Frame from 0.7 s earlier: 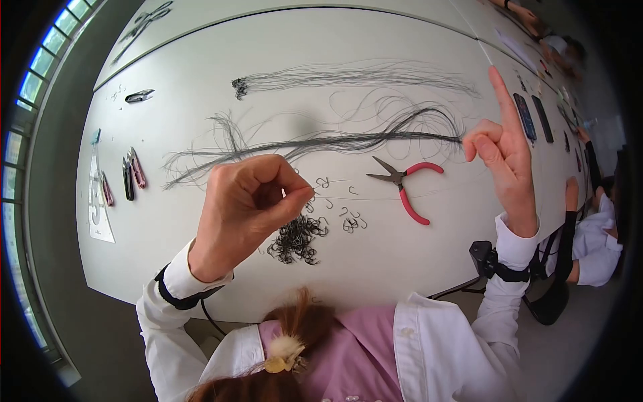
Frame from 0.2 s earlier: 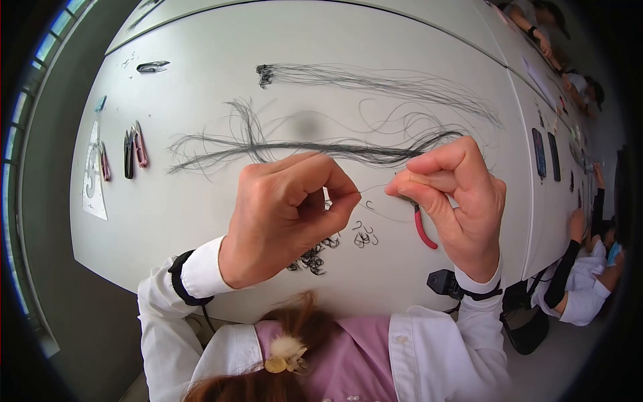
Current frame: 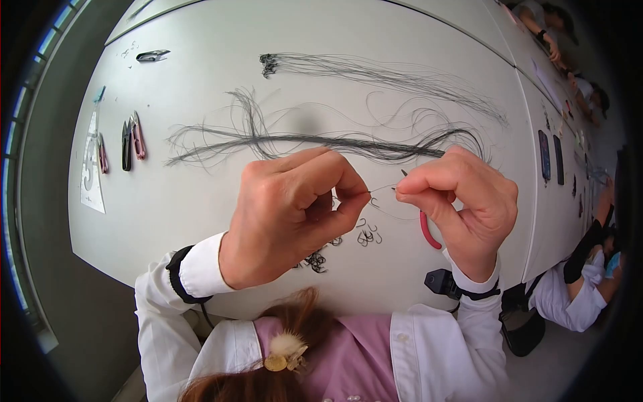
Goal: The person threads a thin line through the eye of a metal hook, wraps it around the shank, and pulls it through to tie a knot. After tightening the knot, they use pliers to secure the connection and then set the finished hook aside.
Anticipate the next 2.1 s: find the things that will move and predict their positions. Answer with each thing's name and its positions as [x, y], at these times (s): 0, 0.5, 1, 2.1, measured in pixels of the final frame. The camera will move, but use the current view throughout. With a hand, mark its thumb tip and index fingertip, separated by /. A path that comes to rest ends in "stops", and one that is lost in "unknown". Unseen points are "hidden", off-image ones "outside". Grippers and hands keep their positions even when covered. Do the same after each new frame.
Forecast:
small metal fishing hook: [369, 193] [374, 205] [382, 213] [378, 213]
thin fishing line strand: [390, 187] [400, 205] [386, 211] [386, 212]
left hand: [350, 199]/[344, 198] [351, 209]/[353, 204] [364, 220]/[368, 218] [358, 213]/[361, 213]
right hand: [400, 190]/[412, 177] [427, 177]/[422, 137] [394, 202]/[399, 175] [418, 225]/[408, 205]

